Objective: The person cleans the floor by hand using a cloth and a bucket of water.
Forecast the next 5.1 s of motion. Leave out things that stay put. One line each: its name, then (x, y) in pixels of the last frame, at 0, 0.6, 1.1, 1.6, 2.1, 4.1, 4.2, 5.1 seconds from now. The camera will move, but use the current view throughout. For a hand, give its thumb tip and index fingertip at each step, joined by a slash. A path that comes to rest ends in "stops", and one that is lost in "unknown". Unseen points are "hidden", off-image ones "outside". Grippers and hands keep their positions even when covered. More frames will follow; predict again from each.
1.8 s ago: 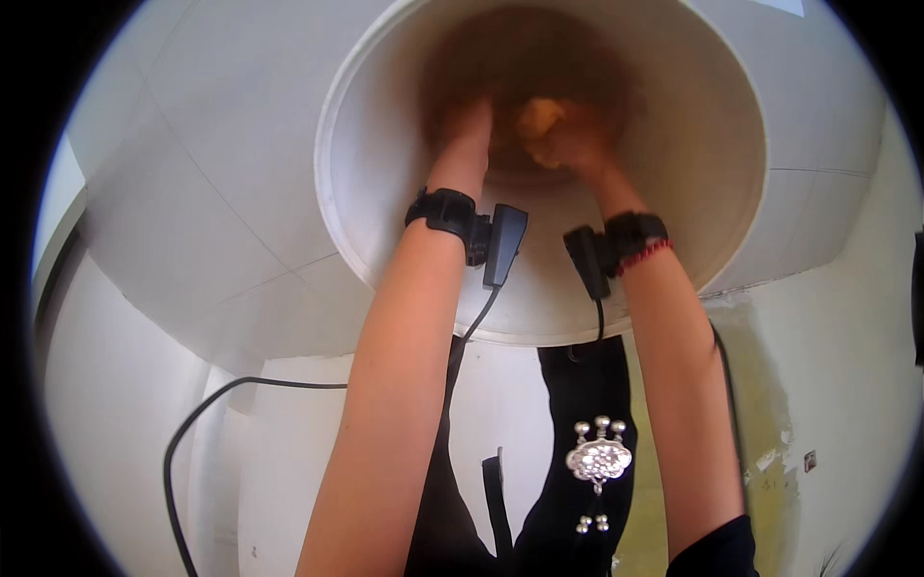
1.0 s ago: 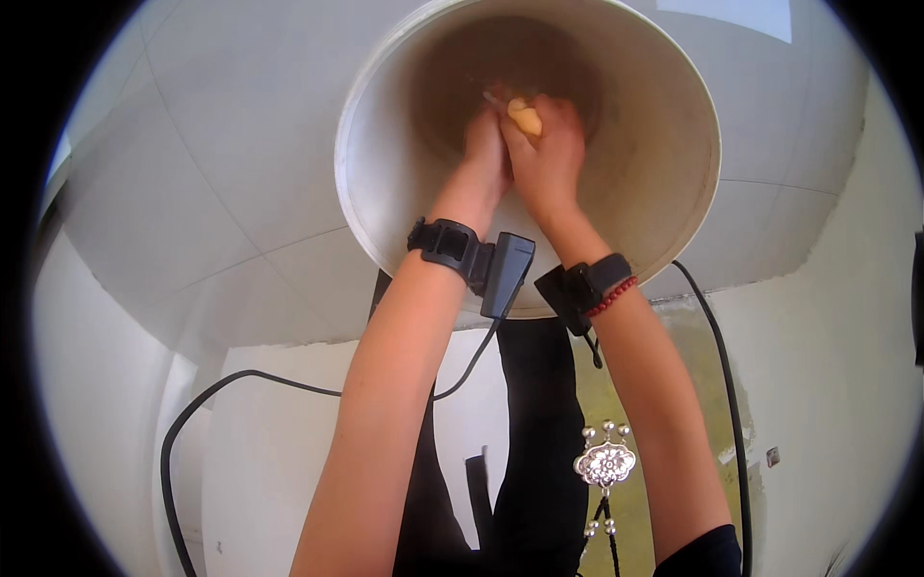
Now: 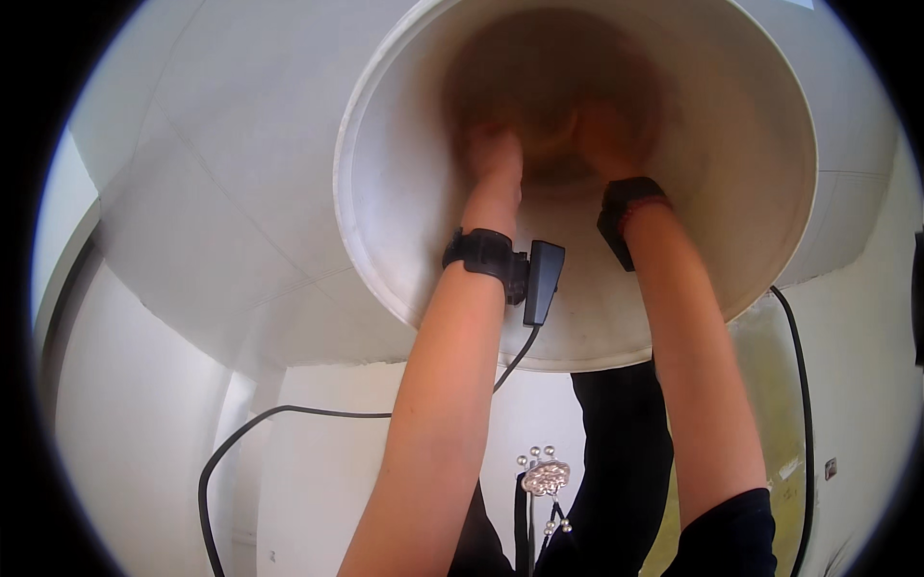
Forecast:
orange-yellow cloth: (546, 140) (621, 165) (611, 123) (584, 90) (569, 111) (579, 130) (579, 128) (563, 106)
left hand: (511, 129)/(497, 123) (533, 106)/(520, 112) (547, 79)/(573, 89) (542, 74)/(574, 85) (514, 96)/(507, 100) (541, 90)/(555, 108) (540, 89)/(553, 109) (514, 104)/(490, 110)
right hand: (545, 139)/(566, 119) (638, 165)/(617, 136) (662, 122)/(654, 119) (566, 81)/(584, 76) (606, 95)/(614, 109) (573, 80)/(569, 86) (575, 81)/(568, 88) (556, 137)/(557, 130)

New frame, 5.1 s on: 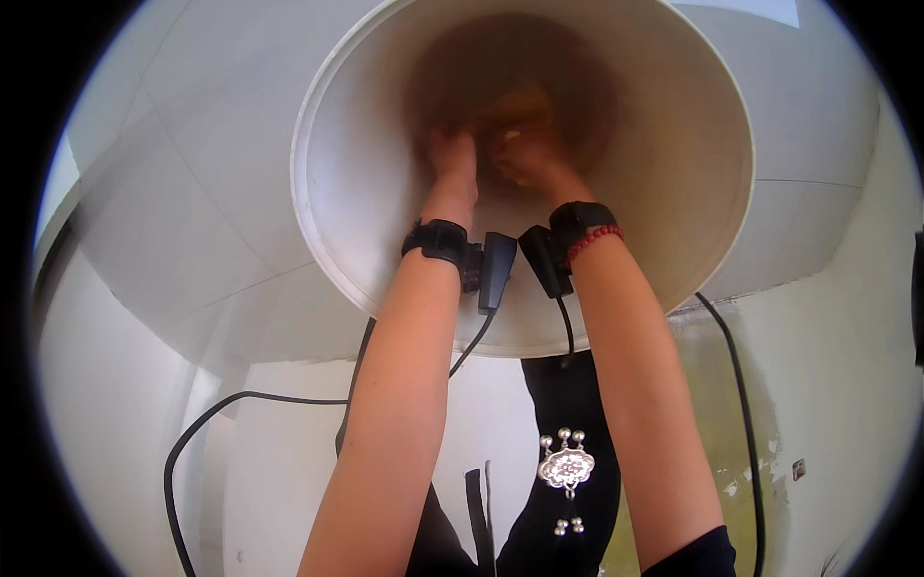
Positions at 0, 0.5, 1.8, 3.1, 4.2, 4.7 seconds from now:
orange-yellow cloth: (514, 121) (520, 155) (515, 93) (470, 276) (489, 282) (532, 336)
left hand: (469, 121)/(449, 126) (528, 103)/(551, 106) (482, 74)/(447, 81) (428, 183)/(474, 178) (447, 247)/(463, 224) (476, 361)/(535, 289)
right hand: (506, 150)/(508, 144) (552, 163)/(533, 156) (521, 92)/(529, 92) (456, 394)/(476, 334) (576, 322)/(598, 260) (665, 283)/(555, 240)

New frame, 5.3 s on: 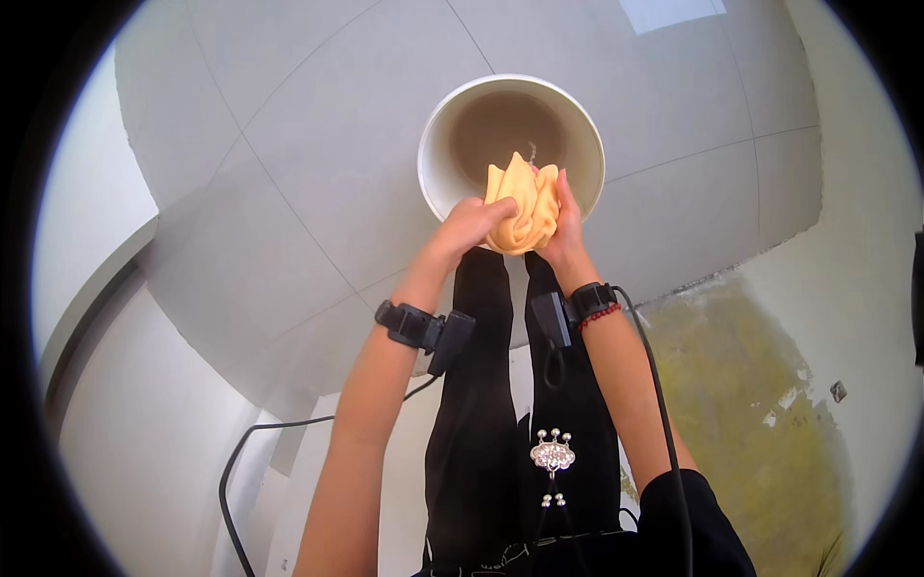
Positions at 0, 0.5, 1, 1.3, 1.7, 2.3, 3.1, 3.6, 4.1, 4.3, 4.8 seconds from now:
orange-yellow cloth: (523, 203) (519, 217) (533, 213) (537, 205) (515, 205) (545, 211) (540, 225) (537, 221) (517, 184) (534, 185) (524, 188)
left hand: (509, 204)/(512, 211) (527, 236)/(524, 217) (548, 260)/(536, 236) (552, 255)/(532, 241) (523, 232)/(502, 211) (513, 218)/(543, 224) (489, 232)/(554, 234) (480, 222)/(541, 216) (462, 178)/(515, 171) (493, 174)/(541, 185) (518, 180)/(537, 193)
right hand: (566, 171)/(526, 165) (527, 178)/(499, 174) (526, 183)/(523, 187) (527, 182)/(531, 184) (547, 175)/(527, 192) (575, 168)/(532, 157) (565, 147)/(537, 170) (579, 158)/(532, 167) (585, 151)/(516, 133) (550, 143)/(512, 147) (537, 153)/(533, 146)

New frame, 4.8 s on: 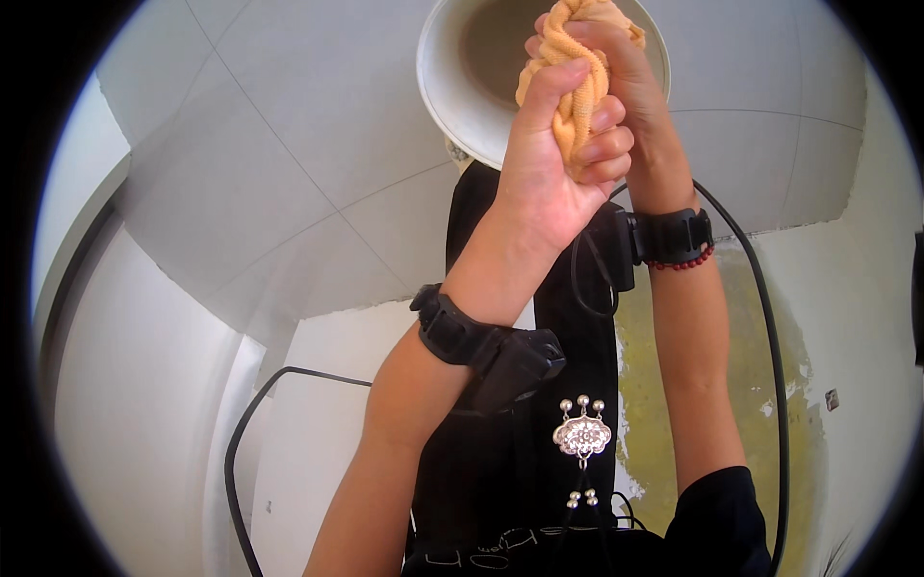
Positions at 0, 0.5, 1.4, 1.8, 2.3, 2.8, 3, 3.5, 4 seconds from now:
orange-yellow cloth: (575, 72) (578, 67) (535, 83) (549, 95) (556, 96) (557, 100) (568, 106) (560, 108) (569, 107)
left hand: (572, 56)/(595, 83) (589, 52)/(600, 77) (513, 56)/(557, 73) (523, 69)/(574, 91) (532, 66)/(578, 88) (538, 65)/(578, 90) (556, 70)/(589, 100) (540, 76)/(581, 100) (554, 66)/(582, 95)
right hand: (601, 27)/(593, 18) (570, 32)/(566, 27) (523, 22)/(525, 16) (534, 33)/(538, 29) (545, 26)/(541, 24) (547, 25)/(545, 21) (551, 37)/(544, 33) (534, 46)/(525, 18) (541, 48)/(519, 10)

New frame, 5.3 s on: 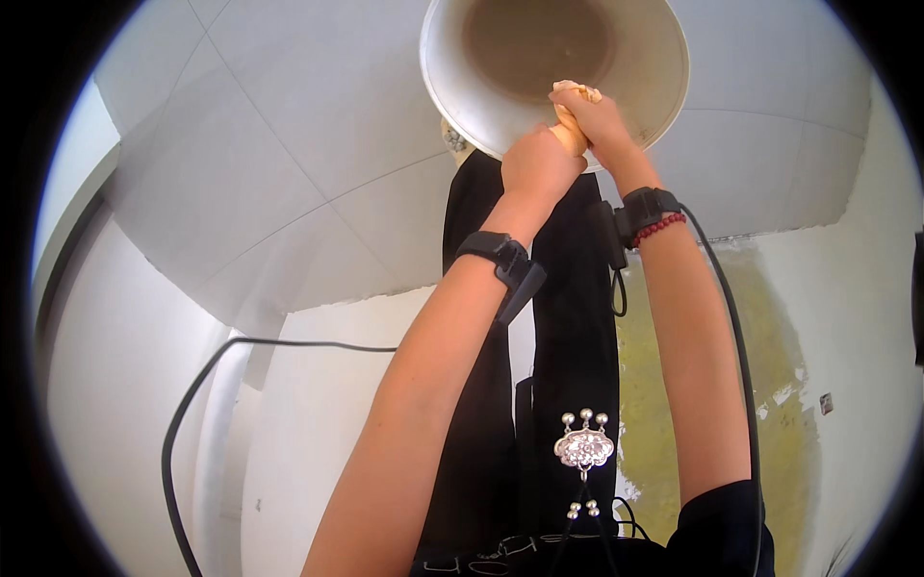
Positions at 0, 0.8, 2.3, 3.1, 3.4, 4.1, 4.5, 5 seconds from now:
orange-yellow cloth: (572, 123) (496, 84) (564, 99) (760, 211) (720, 209) (546, 243) (504, 292) (421, 282)
left hand: (580, 165)/(554, 146) (486, 139)/(464, 70) (561, 140)/(536, 94) (739, 254)/(750, 221) (733, 229)/(741, 192) (541, 228)/(576, 222) (494, 287)/(498, 275) (423, 273)/(419, 263)
right hand: (550, 99)/(557, 96) (689, 97)/(692, 142) (625, 115)/(614, 114) (756, 213)/(741, 186) (726, 220)/(726, 199) (534, 262)/(543, 241) (509, 307)/(518, 293) (430, 286)/(427, 277)

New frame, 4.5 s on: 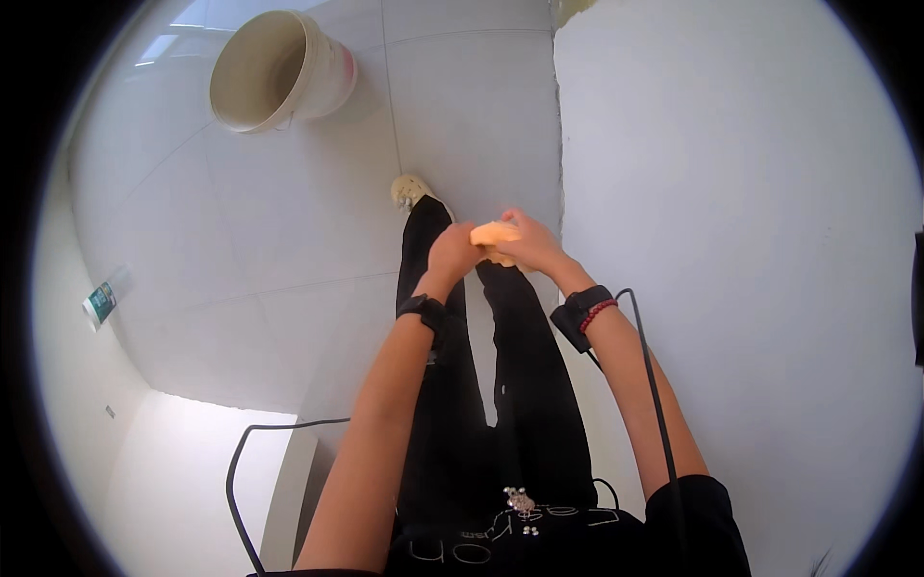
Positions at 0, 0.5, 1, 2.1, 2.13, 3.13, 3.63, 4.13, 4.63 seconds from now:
orange-yellow cloth: (494, 239) (504, 308) (432, 260) (455, 211) (453, 210) (434, 163) (423, 146) (438, 185) (437, 187)
left hand: (484, 248)/(477, 238) (487, 303)/(484, 301) (416, 263)/(415, 259) (448, 214)/(446, 204) (446, 212)/(446, 202) (438, 189)/(424, 166) (421, 166)/(414, 144) (428, 187)/(425, 173) (434, 190)/(422, 163)
right hand: (500, 243)/(506, 221) (509, 304)/(511, 299) (439, 261)/(443, 248) (470, 213)/(460, 202) (470, 211)/(460, 201) (437, 178)/(425, 161) (430, 156)/(415, 139) (455, 188)/(445, 170) (436, 188)/(432, 173)

